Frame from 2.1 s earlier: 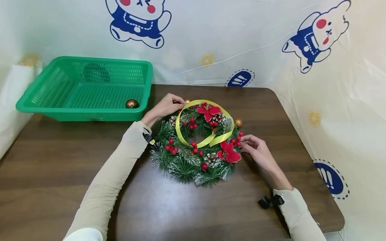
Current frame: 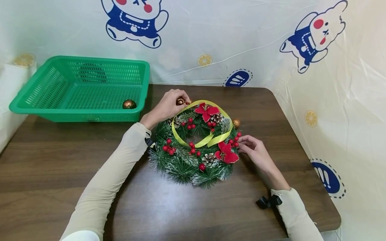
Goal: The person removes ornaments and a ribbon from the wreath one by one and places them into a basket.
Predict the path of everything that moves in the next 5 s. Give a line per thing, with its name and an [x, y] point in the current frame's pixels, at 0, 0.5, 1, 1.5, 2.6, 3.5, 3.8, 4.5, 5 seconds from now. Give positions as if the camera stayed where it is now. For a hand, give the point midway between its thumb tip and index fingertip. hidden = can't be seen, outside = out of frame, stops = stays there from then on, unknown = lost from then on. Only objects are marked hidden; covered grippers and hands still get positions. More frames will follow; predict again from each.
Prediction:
shiny gold ball ornament: [180, 101] [178, 99] [172, 90] [161, 81] [134, 82] [115, 81] [110, 82] [112, 91] [107, 95]
left hand: [182, 104] [177, 99] [169, 84] [157, 73] [130, 77] [109, 74] [104, 76] [108, 85] [104, 89]

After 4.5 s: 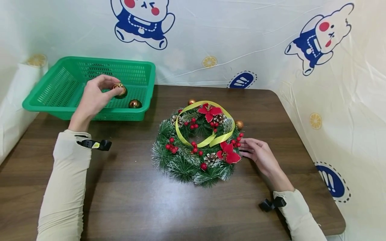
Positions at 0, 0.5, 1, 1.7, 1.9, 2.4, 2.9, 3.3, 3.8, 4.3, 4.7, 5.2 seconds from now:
shiny gold ball ornament: [119, 91] [115, 95] [125, 108] stops
left hand: [116, 85] [112, 89] [112, 94] [115, 91] [117, 91] [122, 90] [134, 90] [141, 90] [156, 88] [168, 91] [175, 93] [182, 92]

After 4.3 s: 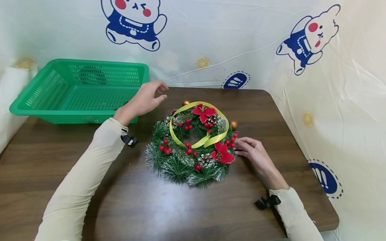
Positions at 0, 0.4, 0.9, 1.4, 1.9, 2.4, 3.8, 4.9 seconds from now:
matte gold ball ornament: [186, 104] [186, 104] [186, 104] [186, 104] [186, 104] [188, 104] [181, 94] [176, 95]
left hand: [161, 92] [169, 95] [176, 93] [177, 92] [180, 95] [180, 98] [179, 93] [177, 96]

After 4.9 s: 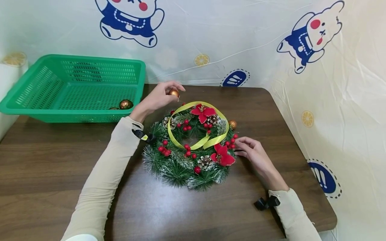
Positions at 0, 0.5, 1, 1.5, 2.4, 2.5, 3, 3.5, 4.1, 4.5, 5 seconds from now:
matte gold ball ornament: [174, 94] [174, 96] [174, 99] [174, 98] [169, 106] [169, 105] [169, 102] [152, 103] [137, 102] [115, 93] [82, 98]
left hand: [175, 95] [178, 103] [177, 102] [176, 101] [171, 93] [169, 92] [160, 84] [136, 86] [116, 85] [91, 76] [69, 73]

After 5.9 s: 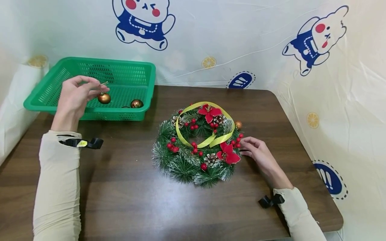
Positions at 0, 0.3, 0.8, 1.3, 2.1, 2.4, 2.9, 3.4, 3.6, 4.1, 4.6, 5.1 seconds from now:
matte gold ball ornament: [238, 125] [238, 125] [238, 125] [238, 125] [238, 125] [238, 125] [238, 125] [238, 125] [238, 125] [235, 116] [223, 109] [215, 109]
left hand: [94, 80] [95, 81] [95, 80] [104, 79] [126, 85] [129, 86] [129, 86] [129, 85] [133, 87] [136, 89] [140, 92] [149, 96]
right hand: [235, 142] [235, 142] [234, 142] [235, 142] [235, 140] [233, 144] [231, 147] [237, 149] [230, 151] [231, 139] [230, 134] [226, 128]

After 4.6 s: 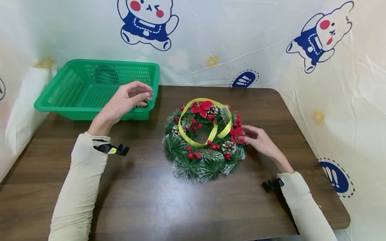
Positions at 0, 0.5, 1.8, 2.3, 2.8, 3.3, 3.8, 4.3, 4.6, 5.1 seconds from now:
matte gold ball ornament: [227, 108] [218, 108] [197, 117] [197, 117] [193, 119] [188, 113] [184, 104] [182, 100] [181, 97] [175, 92]
green Christmas wreath: [204, 141] [202, 147] [201, 167] stops
left hand: [145, 92] [153, 96] [182, 107] [187, 108] [189, 116] [185, 113] [182, 104] [180, 99] [178, 96] [171, 90]
right hand: [234, 132] [230, 127] [220, 131] stops

